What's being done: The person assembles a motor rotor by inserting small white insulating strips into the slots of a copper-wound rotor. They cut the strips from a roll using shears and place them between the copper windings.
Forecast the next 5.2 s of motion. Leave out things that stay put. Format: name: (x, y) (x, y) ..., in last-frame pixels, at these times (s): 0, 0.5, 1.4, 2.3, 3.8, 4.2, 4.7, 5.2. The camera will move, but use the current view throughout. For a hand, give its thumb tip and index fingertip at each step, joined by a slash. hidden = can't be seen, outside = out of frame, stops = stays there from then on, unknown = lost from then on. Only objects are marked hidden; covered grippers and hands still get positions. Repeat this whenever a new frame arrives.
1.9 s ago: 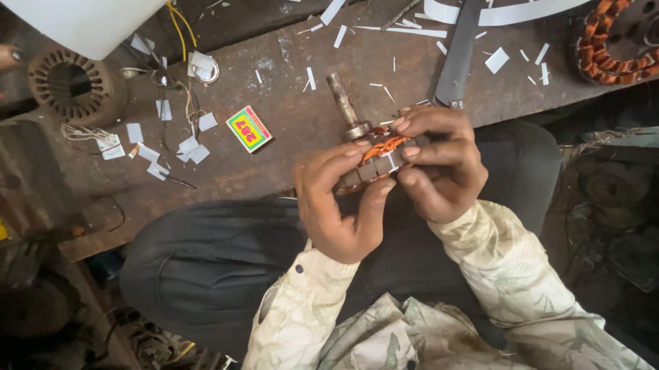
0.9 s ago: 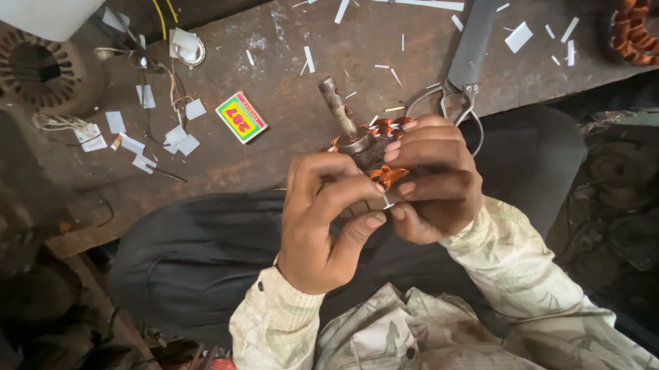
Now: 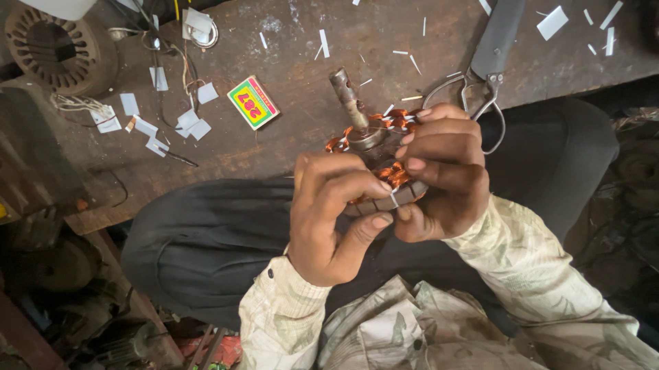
copper-wound rotor with shaft: (379, 162) (377, 142) (349, 155) (373, 135) (367, 136) (361, 125) (380, 69) (347, 83)
left hand: (391, 217)/(377, 184) (374, 169)/(310, 134) (325, 180)/(346, 74) (362, 153)/(348, 130) (349, 142)/(347, 139) (345, 109)/(337, 95) (341, 16)/outside outside
right hand: (392, 205)/(420, 164) (390, 158)/(439, 110) (373, 153)/(374, 149) (382, 145)/(396, 146) (373, 145)/(385, 147) (377, 101)/(388, 87) (457, 8)/outside outside

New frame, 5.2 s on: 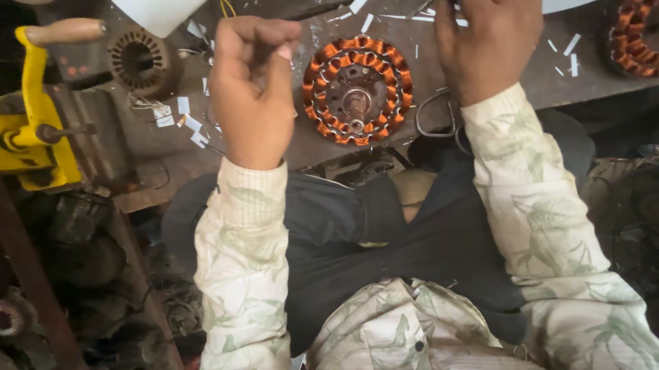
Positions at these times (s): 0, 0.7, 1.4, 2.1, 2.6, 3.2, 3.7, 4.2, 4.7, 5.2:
large metal shears: (438, 113) (438, 113) (438, 113) (438, 113) (438, 113) (482, 63) (535, 105) (458, 109) (454, 107) (466, 98)
long white insulating strip: (561, 5) (425, 47) (361, 43) (203, 66) outside outside outside outside outside outside
left hand: (283, 43)/(274, 38) (389, 128)/(367, 82) (222, 46)/(208, 38) (166, 46)/(151, 33) (116, 53)/(77, 17) (286, 42)/(269, 33) outside (448, 19)/outside (447, 21)/outside (453, 7)/outside
right hand: (445, 17)/(451, 1) (393, 108)/(386, 90) (448, 94)/(469, 70) (349, 67)/(367, 36) outside (449, 99)/(489, 62) (494, 164)/(502, 123) (421, 199)/(422, 132) (422, 185)/(425, 129) (431, 169)/(434, 115)

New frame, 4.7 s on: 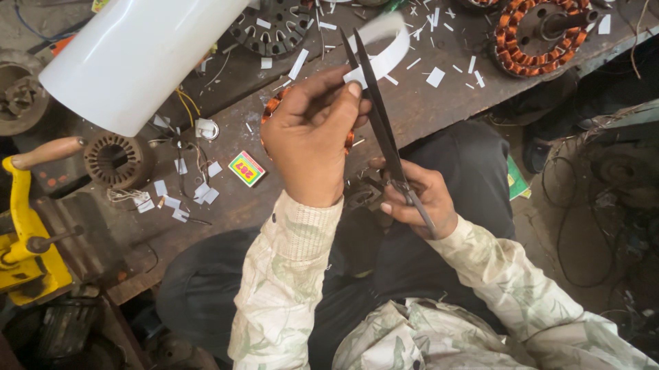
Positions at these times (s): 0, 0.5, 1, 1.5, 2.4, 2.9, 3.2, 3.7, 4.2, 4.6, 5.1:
large metal shears: (386, 144) (393, 135) (391, 148) (393, 150) (411, 102) (354, 58) stops
small white insulating piece: hidden (355, 72) (358, 75) (359, 81) (273, 88) (293, 101) (307, 121) (321, 133) (314, 127) (317, 132) (364, 118)
left hand: (350, 91)/(343, 74) (351, 81)/(347, 65) (351, 88)/(344, 68) (353, 91)/(349, 76) (266, 87)/(264, 82) (281, 103)/(272, 91) (296, 116)/(284, 101) (312, 133)/(314, 127) (304, 128)/(301, 128) stops
right hand: (386, 211)/(375, 165) (389, 196)/(379, 152) (390, 212)/(377, 161) (392, 207)/(381, 164) (408, 125)/(424, 110) (306, 104)/(308, 90) (317, 116)/(320, 107) (333, 138)/(329, 128) (333, 129)/(340, 121) (330, 131)/(338, 126) (356, 119)/(363, 102)

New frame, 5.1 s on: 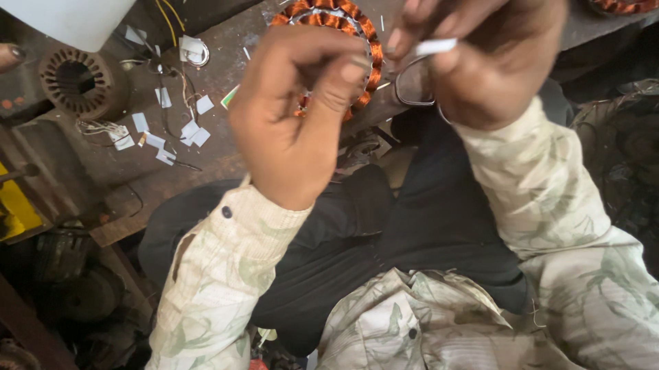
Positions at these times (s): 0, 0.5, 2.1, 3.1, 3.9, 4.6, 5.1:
copper-wound rotor with shaft: (335, 57) (335, 57) (347, 55) (348, 80) (334, 99) (342, 105) (344, 102)
small white insulating piece: (437, 46) (385, 60) hidden (386, 56) (357, 108) (363, 115) (364, 109)
left hand: (350, 60)/(344, 58) (373, 78)/(365, 55) (328, 7)/outside (351, 100)/(330, 56) (342, 123)/(312, 93) (349, 127)/(329, 101) (351, 127)/(333, 103)
right hand: (424, 47)/(438, 20) (402, 58)/(402, 46) unknown

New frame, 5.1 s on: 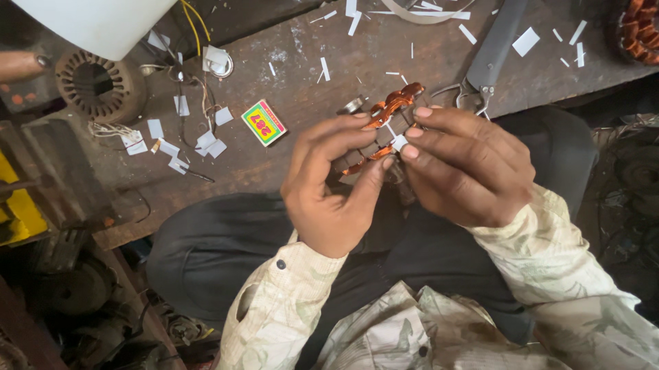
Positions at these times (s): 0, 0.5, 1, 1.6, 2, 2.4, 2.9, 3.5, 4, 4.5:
copper-wound rotor with shaft: (379, 134) (384, 132) (383, 132) (389, 129) (392, 128) (394, 126) (397, 125) (375, 122) (378, 113) (375, 123)
small white insulating piece: (399, 143) (399, 138) (402, 134) (407, 132) (410, 130) (412, 128) (402, 127) (391, 126) (388, 118) (388, 114)
left hand: (380, 156)/(367, 134) (385, 153)/(372, 128) (387, 151)/(374, 129) (391, 151)/(380, 128) (392, 150)/(381, 127) (394, 148)/(384, 125) (395, 149)/(383, 126) (388, 138)/(361, 117) (381, 129)/(365, 109) (384, 135)/(367, 115)
right hand: (409, 147)/(407, 146) (406, 148)/(407, 140) (419, 133)/(407, 132) (418, 132)/(413, 135) (420, 133)/(413, 133) (427, 134)/(414, 130) (426, 136)/(413, 128) (403, 130)/(407, 98) (396, 120)/(405, 103) (392, 122)/(418, 114)

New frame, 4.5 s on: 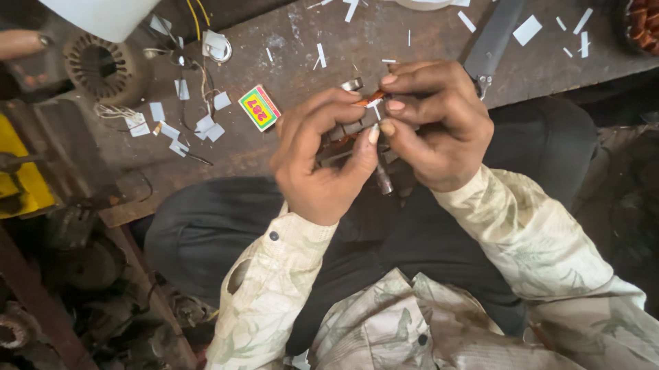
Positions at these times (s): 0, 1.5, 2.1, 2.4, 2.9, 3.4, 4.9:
copper-wound rotor with shaft: (362, 119) (363, 97) (373, 115) (379, 114) (380, 110) (379, 112) (382, 106)
left hand: (371, 132)/(353, 112) (355, 126)/(318, 70) (368, 138)/(353, 90) (380, 137)/(364, 92) (381, 133)/(365, 88) (383, 136)/(366, 88) (364, 106)/(367, 103)
right hand: (380, 120)/(404, 112) (395, 95)/(399, 75) (405, 125)/(422, 105) (399, 126)/(412, 119) (395, 121)/(415, 113) (406, 118)/(411, 116) (406, 110)/(403, 102)

